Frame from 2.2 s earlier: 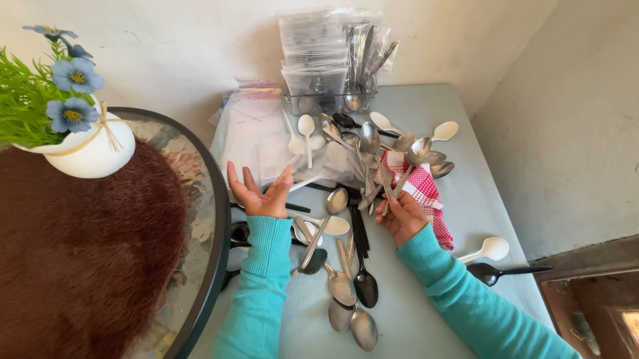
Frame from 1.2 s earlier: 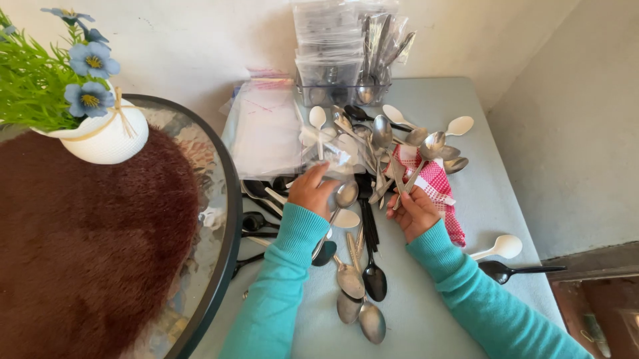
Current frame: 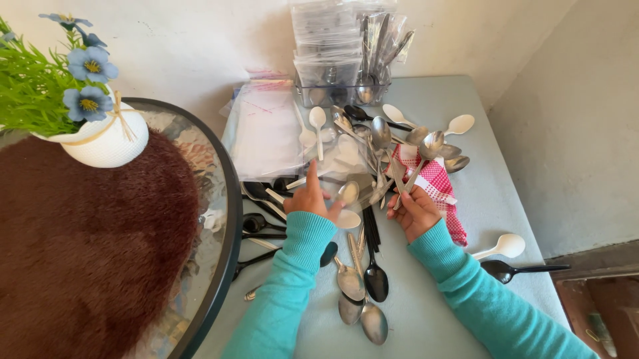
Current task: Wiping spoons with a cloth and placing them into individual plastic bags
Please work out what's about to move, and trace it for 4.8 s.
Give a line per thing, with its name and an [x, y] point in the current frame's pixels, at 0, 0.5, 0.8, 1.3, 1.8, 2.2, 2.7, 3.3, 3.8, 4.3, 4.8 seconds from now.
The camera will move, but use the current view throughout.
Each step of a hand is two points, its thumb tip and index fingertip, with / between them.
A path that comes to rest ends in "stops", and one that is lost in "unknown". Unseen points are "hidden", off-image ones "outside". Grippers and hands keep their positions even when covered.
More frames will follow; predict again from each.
clear plastic zip bag: [341, 175] [330, 158] [317, 150] [321, 152] [325, 152] [329, 150] [326, 148] stops
metal spoon: [390, 161] [383, 161] [363, 173] [356, 186] [357, 182] [352, 186] [356, 188] [357, 184] [352, 188] stops
metal spoon: [416, 171] [414, 166] [400, 167] [388, 173] [391, 172] [384, 173] stops
left hand: [341, 205]/[313, 164] [318, 172]/[312, 160] [306, 170]/[290, 149] [308, 170]/[293, 148] [316, 172]/[301, 148] [313, 172]/[301, 148] [303, 167]/[292, 149] [304, 169]/[295, 151] [307, 169]/[293, 149] [303, 165]/[282, 151] [304, 162]/[288, 155]
right hand: [404, 193]/[398, 190] [400, 197]/[393, 192] [392, 204]/[385, 200] [386, 208]/[380, 205] stops

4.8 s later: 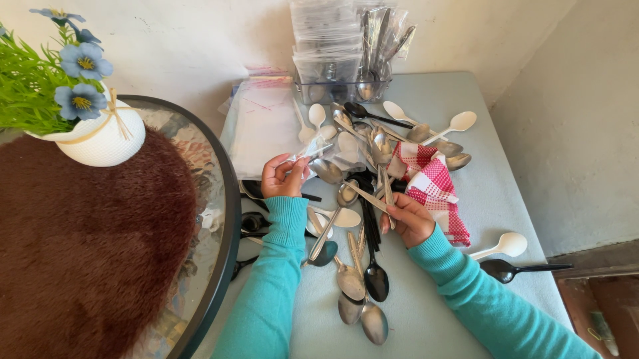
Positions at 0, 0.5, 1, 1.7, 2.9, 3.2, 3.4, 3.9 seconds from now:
clear plastic zip bag: [323, 150] [324, 152] [323, 151] [326, 151] [343, 137] [346, 135] [349, 137] [343, 141]
left hand: [304, 161]/[288, 155] [304, 165]/[286, 154] [297, 163]/[279, 154] [305, 166]/[287, 153] [319, 173]/[311, 146] [328, 177]/[325, 157] [338, 180]/[334, 160] [335, 181]/[318, 153]

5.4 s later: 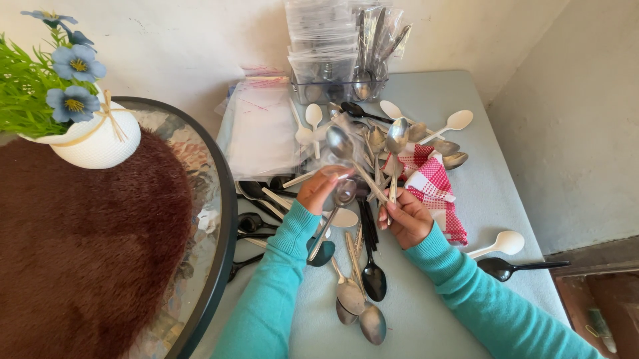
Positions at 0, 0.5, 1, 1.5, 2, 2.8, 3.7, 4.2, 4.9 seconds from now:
clear plastic zip bag: [337, 150] [349, 145] [341, 174] [323, 172] [272, 158] [311, 168] [329, 178] [338, 177] [354, 182]
metal spoon: [360, 170] [362, 155] [347, 175] [316, 166] [272, 160] [307, 161] [321, 174] [330, 175] [345, 180]
metal spoon: [394, 164] [407, 162] [395, 165] [403, 172] [361, 190] [349, 200] [364, 195] [355, 182] [372, 184]
left hand: [337, 177]/[350, 172] [353, 188]/[359, 180] [336, 171]/[329, 165] [325, 166]/[313, 165] [273, 153]/[263, 160] [313, 158]/[301, 159] [330, 169]/[313, 170] [326, 169]/[314, 172] [346, 186]/[343, 168]
right hand: [390, 205]/[384, 196] [395, 199]/[388, 189] [383, 205]/[379, 201] [398, 193]/[386, 195] [381, 206]/[369, 206] [372, 219]/[363, 221] [399, 197]/[391, 203] [400, 202]/[416, 186] [400, 190]/[418, 165]

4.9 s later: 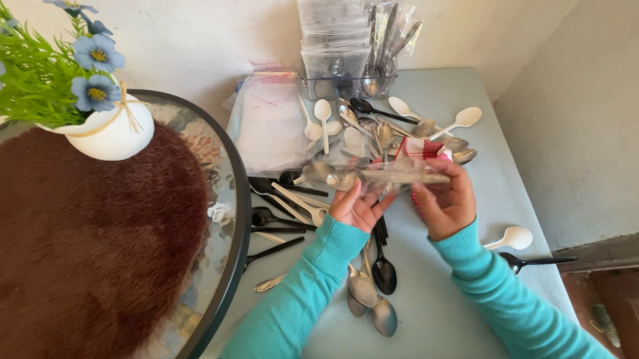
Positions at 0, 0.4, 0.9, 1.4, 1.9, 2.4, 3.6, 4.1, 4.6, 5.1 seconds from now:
clear plastic zip bag: [369, 177] [369, 158] [355, 153] [388, 148] [370, 135] [380, 151] [415, 136] [402, 146] [390, 140] [377, 134]
metal spoon: [359, 175] [361, 170] [350, 170] [378, 170] [368, 156] [377, 168] [397, 154] [391, 165] [378, 160] [368, 165]
metal spoon: [387, 178] [372, 166] [363, 170] [394, 179] [378, 158] [386, 170] [404, 157] [397, 168] [385, 163] [374, 167]
left hand: [361, 181]/[358, 162] [364, 187]/[384, 168] [344, 196]/[323, 149] [390, 226]/[390, 207] [383, 200]/[379, 175] [362, 178]/[362, 165] [349, 167]/[348, 160] [385, 210]/[377, 188] [385, 210]/[377, 184] [382, 188]/[373, 179]
right hand: [415, 185]/[434, 160] [397, 138]/[403, 81] [391, 120]/[374, 49] [437, 98]/[454, 16] [363, 176]/[366, 169] [378, 161]/[380, 159] [400, 151]/[405, 144] [391, 161]/[402, 149] [379, 173]/[386, 159] [387, 167]/[388, 149]

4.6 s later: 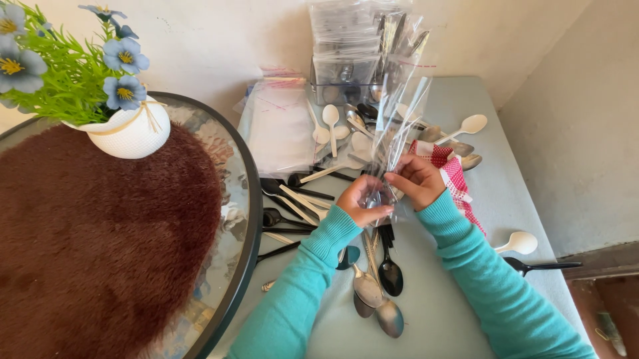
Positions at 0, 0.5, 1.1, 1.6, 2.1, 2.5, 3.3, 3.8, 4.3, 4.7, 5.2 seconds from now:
clear plastic zip bag: [397, 145] [385, 139] [326, 140] [341, 142] [352, 145] [394, 164] [397, 156] [388, 188] [383, 193] [377, 209] [375, 220]
metal spoon: [385, 165] [376, 169] [337, 168] [339, 172] [344, 170] [379, 194] [377, 186] [383, 213] [372, 224] [371, 229] [370, 230]
metal spoon: [392, 168] [382, 171] [342, 165] [344, 170] [349, 168] [386, 194] [386, 189] [393, 213] [384, 224] stops
left hand: [392, 213]/[384, 188] [389, 191]/[380, 183] [352, 166]/[352, 156] [354, 171]/[348, 159] [347, 170]/[339, 163] [379, 195]/[378, 184] [377, 188]/[374, 178] [378, 203]/[369, 177] [376, 212]/[372, 167] [358, 176]/[361, 170] [362, 175]/[362, 171]
right hand: [387, 177]/[394, 163] [394, 171]/[396, 154] [381, 174]/[384, 172] [375, 195]/[375, 181] [381, 182]/[382, 171] [385, 175]/[392, 169] [420, 152]/[411, 147] [401, 165]/[407, 155] [405, 159]/[395, 154] [397, 169]/[391, 159] [397, 177]/[390, 171]

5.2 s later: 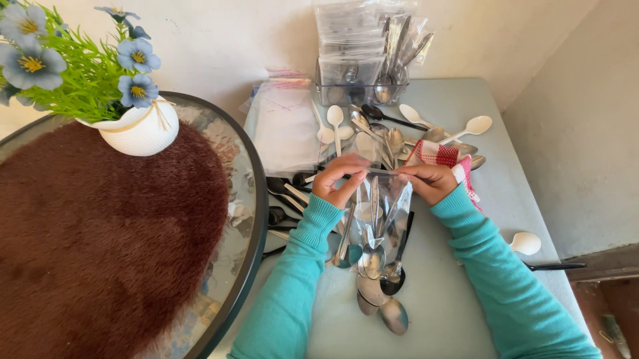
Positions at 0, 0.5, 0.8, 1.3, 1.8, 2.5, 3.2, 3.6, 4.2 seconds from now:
clear plastic zip bag: [379, 219] [381, 220] [396, 202] [437, 26] [400, 38] [401, 39] [394, 49] [402, 55] [396, 54]
metal spoon: [374, 229] [377, 226] [391, 206] [422, 31] [388, 44] [389, 45] [386, 57] [390, 59] hidden
metal spoon: [386, 227] [388, 226] [403, 209] [439, 38] [403, 43] [405, 45] [397, 59] [405, 61] [396, 58]
left hand: [367, 174]/[367, 170] [366, 175]/[368, 172] [352, 164]/[352, 155] [346, 161]/[347, 154] [346, 160]/[347, 154] [346, 161]/[347, 155] [347, 162]/[349, 156] stops
right hand: [402, 176]/[395, 170] [401, 193]/[394, 188] [419, 172]/[412, 168] outside [423, 7]/[420, 7] [422, 8]/[423, 5] [412, 37]/[411, 37] [432, 38]/[449, 8] [383, 46]/[400, 43]

